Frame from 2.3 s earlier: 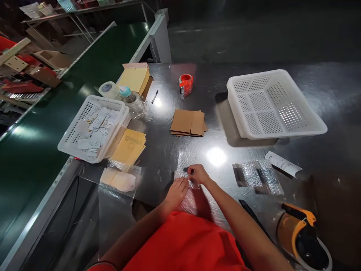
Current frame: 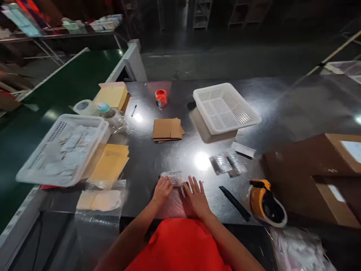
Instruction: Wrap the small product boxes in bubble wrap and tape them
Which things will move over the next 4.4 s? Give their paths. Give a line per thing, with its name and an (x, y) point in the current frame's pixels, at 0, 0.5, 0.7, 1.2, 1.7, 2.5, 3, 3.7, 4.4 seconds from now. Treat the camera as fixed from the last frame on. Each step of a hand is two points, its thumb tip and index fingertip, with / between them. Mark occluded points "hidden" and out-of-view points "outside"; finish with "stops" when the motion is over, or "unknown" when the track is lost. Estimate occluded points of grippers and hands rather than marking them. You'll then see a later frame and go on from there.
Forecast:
small product box in bubble wrap: (171, 179) (173, 178) (171, 178) (164, 178) (170, 176) (175, 173) (172, 160) (173, 159) (176, 158)
yellow-orange tape dispenser: (266, 202) (267, 202) (264, 217) (170, 190) (170, 191) (171, 202) (172, 171) (171, 174) (172, 184)
left hand: (170, 185)/(173, 184) (169, 187)/(173, 184) (170, 186)/(174, 184) (170, 185)/(171, 190) (166, 180)/(173, 164) (168, 180)/(176, 167) (171, 166)/(175, 150) (167, 161)/(174, 148) (173, 163)/(175, 152)
right hand: (190, 193)/(184, 182) (257, 205)/(258, 209) (261, 224)/(263, 231) (176, 190)/(177, 199) (174, 193)/(174, 202) (174, 206)/(172, 210) (176, 174)/(174, 182) (176, 176)/(173, 183) (176, 186)/(173, 192)

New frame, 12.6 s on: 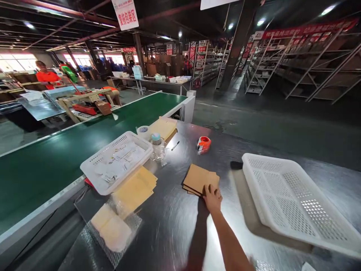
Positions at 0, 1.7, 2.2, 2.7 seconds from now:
small brown cardboard box: (201, 180) hidden hidden outside

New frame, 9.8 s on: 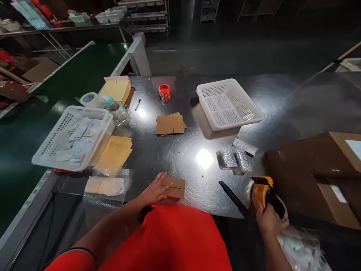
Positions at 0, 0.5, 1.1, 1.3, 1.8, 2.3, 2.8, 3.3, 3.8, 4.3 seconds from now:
yellow-orange tape dispenser: (265, 197) (192, 188) (175, 190) (175, 188) (173, 188) (176, 191) (184, 187) (178, 187) stops
small brown cardboard box: (173, 187) (171, 190) (163, 191) (154, 190) (154, 190) (159, 190) (163, 188) (163, 188) (165, 186) (164, 190)
left hand: (163, 198)/(171, 185) (165, 198)/(171, 187) (161, 192)/(164, 181) (151, 178)/(158, 181) (154, 179)/(154, 185) (152, 182)/(156, 183) (157, 180)/(159, 182) (158, 180)/(161, 182) (159, 187)/(161, 179) (168, 199)/(161, 173)
right hand: (256, 201)/(256, 205) (200, 192)/(200, 198) (179, 187)/(187, 196) (179, 187)/(187, 195) (175, 186)/(185, 194) (175, 188)/(186, 197) (182, 184)/(195, 192) (176, 184)/(186, 190) (171, 184)/(184, 191) (170, 182)/(183, 190)

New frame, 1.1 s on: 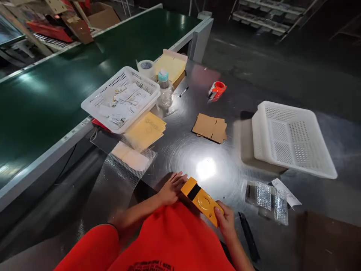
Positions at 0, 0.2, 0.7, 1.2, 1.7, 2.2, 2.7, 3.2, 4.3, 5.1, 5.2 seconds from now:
yellow-orange tape dispenser: (202, 201) (202, 199) (200, 198) (201, 202) (210, 203) (203, 198) (202, 199) (202, 199) (215, 217) (229, 228) (227, 229)
small brown cardboard box: (185, 193) (180, 189) (180, 188) (180, 189) (186, 190) (184, 188) (186, 187) (185, 191) (190, 193) (195, 197) (196, 198)
left hand: (182, 192)/(189, 183) (182, 176)/(185, 181) (183, 178)/(182, 184) (177, 178)/(179, 180) (182, 178)/(183, 182) (181, 178)/(183, 181) (179, 184)/(182, 178) (186, 203)/(187, 173) (183, 198)/(191, 178) (194, 207)/(199, 190) (194, 207)/(199, 189)
right hand: (214, 206)/(214, 216) (213, 205)/(215, 215) (210, 202)/(214, 213) (209, 204)/(214, 217) (217, 204)/(225, 218) (208, 198)/(213, 209) (205, 196)/(214, 210) (205, 194)/(214, 209) (227, 219)/(235, 235) (239, 232)/(247, 245) (238, 231)/(244, 243)

